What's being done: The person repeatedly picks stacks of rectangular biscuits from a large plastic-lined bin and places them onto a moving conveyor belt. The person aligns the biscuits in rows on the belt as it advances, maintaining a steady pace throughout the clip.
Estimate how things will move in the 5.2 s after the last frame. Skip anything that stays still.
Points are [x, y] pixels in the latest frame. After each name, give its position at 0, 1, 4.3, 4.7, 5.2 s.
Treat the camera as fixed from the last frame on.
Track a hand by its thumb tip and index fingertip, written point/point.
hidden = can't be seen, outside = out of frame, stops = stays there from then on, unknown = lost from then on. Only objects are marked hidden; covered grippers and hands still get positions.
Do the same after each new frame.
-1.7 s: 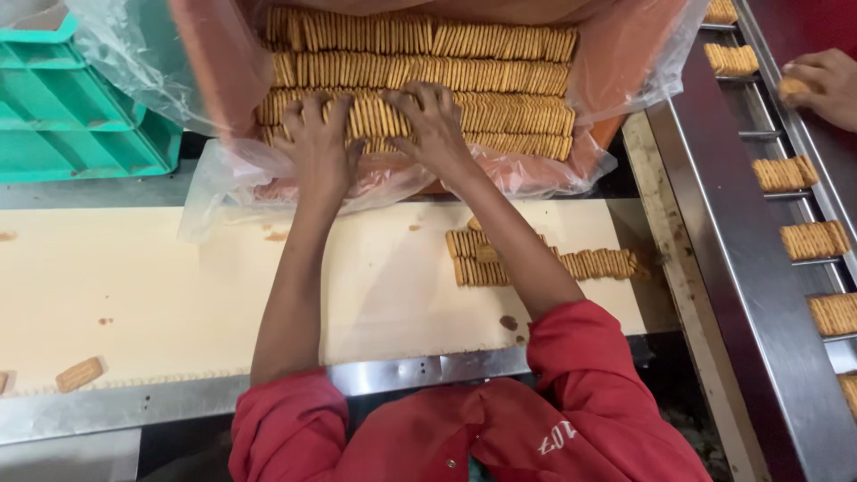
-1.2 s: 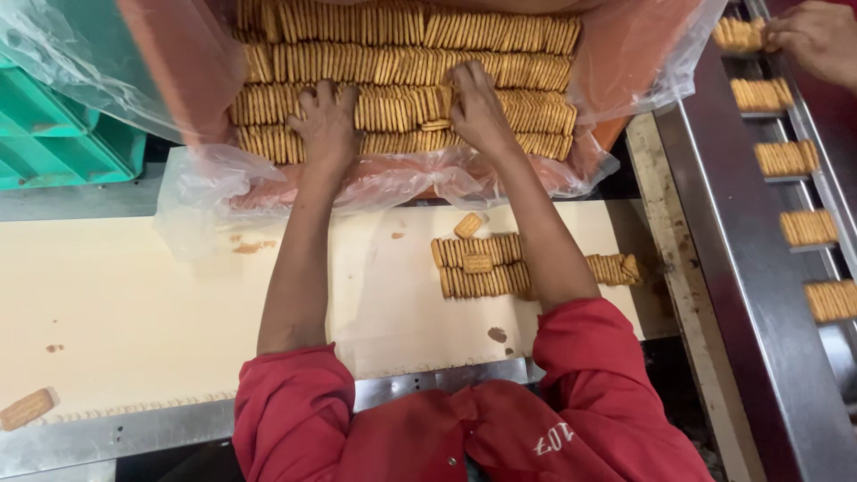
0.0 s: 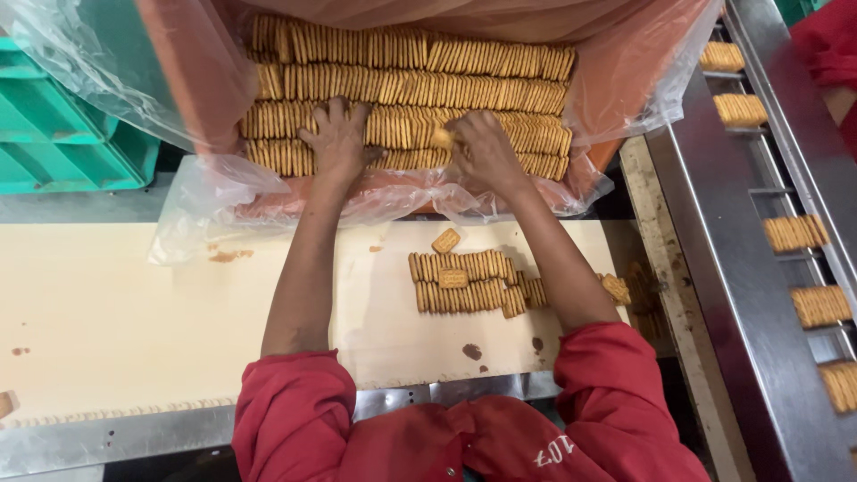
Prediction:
small stack of golden biscuits: hidden hidden [854, 355] outside hidden
small stack of golden biscuits: hidden hidden [354, 316] [452, 311] [644, 416]
left hand: [379, 158]/[366, 113] [380, 292]/[376, 272] [358, 306]/[341, 284] [460, 319]/[453, 292] [623, 410]/[615, 331]
right hand: [451, 144]/[447, 127] [457, 268]/[466, 228] [818, 378]/[845, 352] [810, 359]/[813, 332] [654, 454]/[651, 398]

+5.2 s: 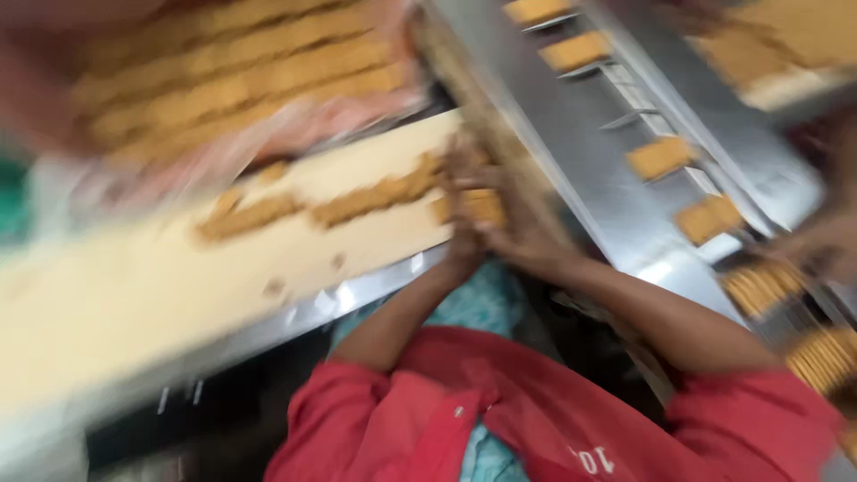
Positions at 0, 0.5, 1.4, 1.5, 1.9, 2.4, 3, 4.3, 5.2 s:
small stack of golden biscuits: [479, 208] [491, 232] [508, 218] [500, 222] [515, 237] [528, 257] [533, 257] [526, 237] [523, 237]
small stack of golden biscuits: hidden [232, 213] [245, 252] [242, 250] [232, 241] [225, 247] [32, 18] hidden hidden
left hand: [469, 213]/[457, 156] [280, 231]/[251, 192] [288, 246]/[260, 221] [292, 237]/[263, 214] [260, 246]/[234, 243] [245, 253]/[219, 236] [108, 30]/[97, 11] outside [152, 103]/[148, 74]
right hand: [474, 223]/[463, 180] [496, 252]/[472, 220] [495, 278]/[477, 260] [488, 281]/[469, 266] [506, 296]/[483, 279] [530, 296]/[509, 271] [527, 287]/[508, 261] [521, 269]/[497, 235] [513, 266]/[498, 236]

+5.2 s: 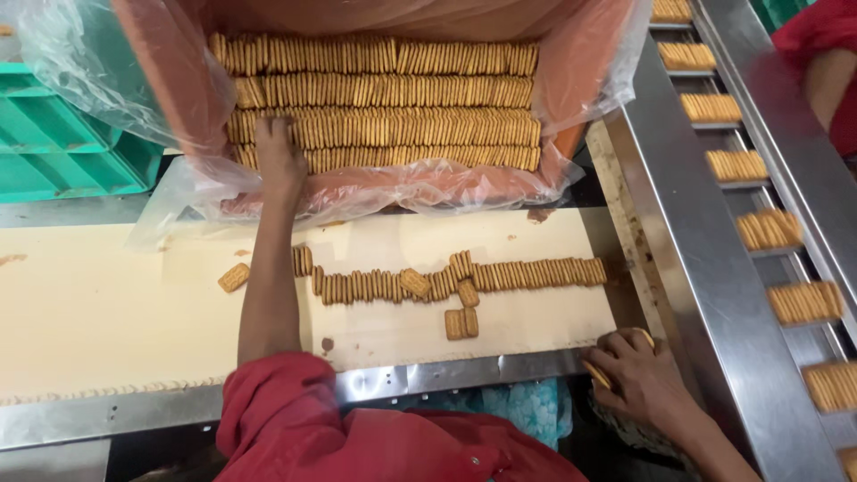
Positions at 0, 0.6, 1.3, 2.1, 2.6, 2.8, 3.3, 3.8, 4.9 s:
small stack of golden biscuits: [616, 360] [615, 348] [620, 379] [631, 343] [449, 171] [479, 74] outside [502, 14] [501, 22]
small stack of golden biscuits: [297, 260] [281, 270] [280, 290] [255, 295] [391, 167] [425, 76] [458, 11] [459, 23] [455, 25]
left hand: [286, 144]/[292, 120] [277, 269]/[274, 251] [308, 308]/[308, 278] [282, 311]/[269, 289] [426, 189]/[416, 155] [451, 97]/[447, 58] outside [472, 27]/outside [463, 21]/outside
right hand: [599, 389]/[586, 350] [599, 382]/[587, 347] [600, 395]/[594, 368] [599, 374]/[588, 341] [431, 194]/[432, 154] [460, 100]/[462, 58] [491, 14]/outside [497, 25]/outside [509, 34]/outside

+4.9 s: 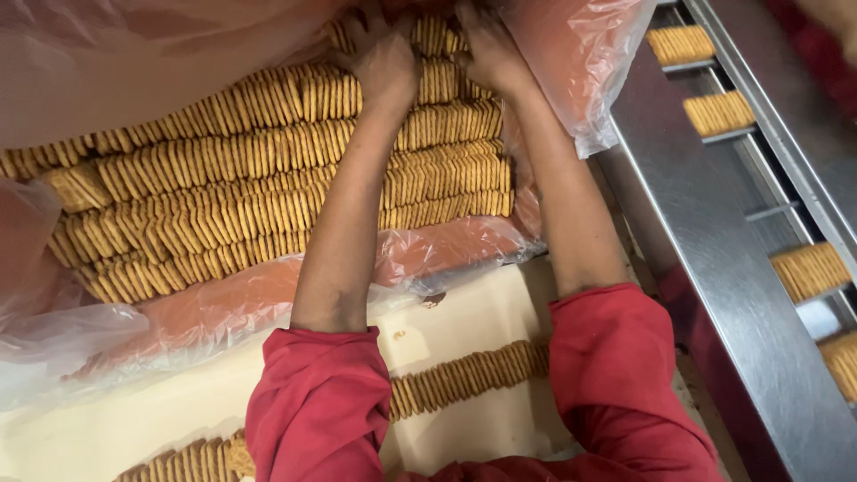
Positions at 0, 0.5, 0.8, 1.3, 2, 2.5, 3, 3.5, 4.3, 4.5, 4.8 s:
small stack of golden biscuits: hidden hidden hidden hidden outside [237, 451] [228, 442] [420, 230] [692, 129] [681, 157] [704, 146]
small stack of golden biscuits: hidden hidden hidden hidden outside outside outside outside [725, 33] [687, 71] [707, 69]
left hand: [397, 47]/[413, 14] [396, 47]/[408, 6] [398, 54]/[407, 11] [403, 54]/[406, 62] outside outside/[123, 478] outside outside [747, 89]/[765, 54] [724, 105]/[718, 69] [722, 117]/[716, 48]
right hand: [459, 53]/outside [457, 19]/[464, 7] [467, 40]/[466, 10] [472, 43]/[471, 14] outside [249, 461]/[212, 424] outside/[191, 444] [427, 281]/[432, 213] [686, 155]/[686, 125] [700, 146]/[686, 122] [727, 174]/[728, 150]

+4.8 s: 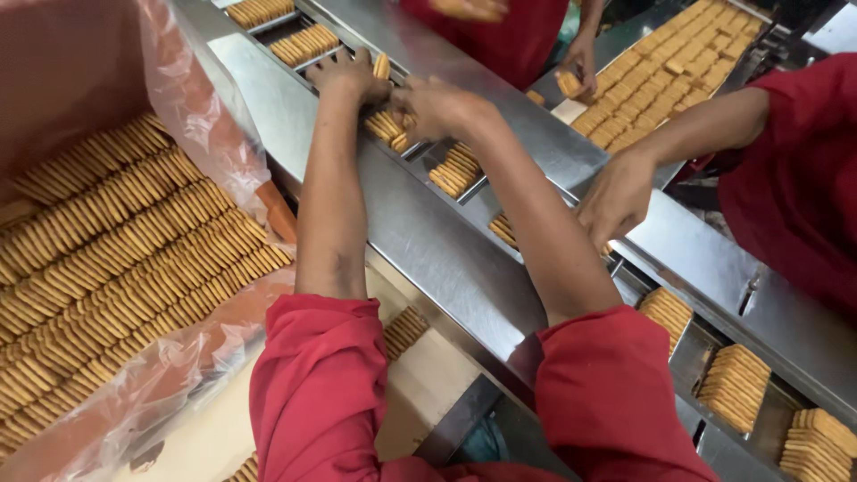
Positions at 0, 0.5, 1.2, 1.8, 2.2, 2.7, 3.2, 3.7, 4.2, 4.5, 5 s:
small stack of golden biscuits: [362, 72] [350, 81] [372, 86] [382, 99] [378, 103] [376, 104] [376, 105] hidden hidden hidden hidden
left hand: [396, 101]/[361, 55] [392, 92]/[359, 52] [388, 67]/[366, 60] [382, 84]/[367, 79] [368, 79]/[360, 78] [383, 95]/[369, 77] [375, 93]/[367, 74] [352, 80]/[338, 71] outside outside outside
right hand: [411, 141]/[403, 123] [420, 137]/[419, 113] [432, 112]/[425, 86] [402, 94]/[402, 74] [388, 79]/[388, 66] [401, 124]/[412, 100] [395, 63]/[398, 45] [338, 110]/[332, 99] [170, 382]/[123, 371] outside outside

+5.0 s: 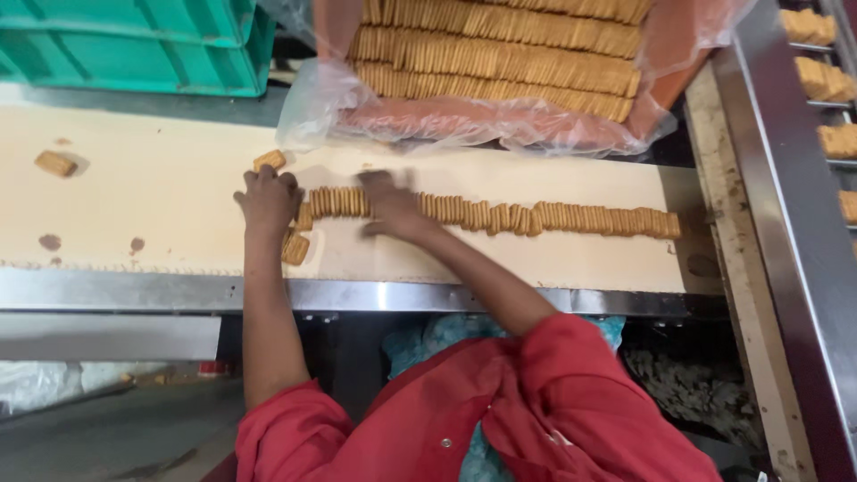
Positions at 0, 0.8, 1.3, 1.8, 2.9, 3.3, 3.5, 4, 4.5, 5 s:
long row of golden biscuits: [351, 202] [359, 174] [323, 175] [342, 175] [357, 187] [360, 172] [435, 107] [620, 24] [625, 26] [612, 34]
left hand: [302, 191]/[293, 186] [266, 176]/[252, 164] [285, 165]/[280, 164] [318, 204]/[302, 163] [355, 209]/[344, 170] [355, 203]/[339, 165] [427, 131]/[416, 84] [612, 31]/outside [608, 33]/outside outside
right hand: [364, 237]/[361, 174] [316, 190]/[289, 169] [330, 196]/[313, 145] [387, 181]/[393, 139] [402, 214]/[399, 160] [409, 184]/[405, 144] [483, 122]/[486, 76] [648, 33]/[661, 6] [648, 44]/[659, 11] [692, 1]/outside

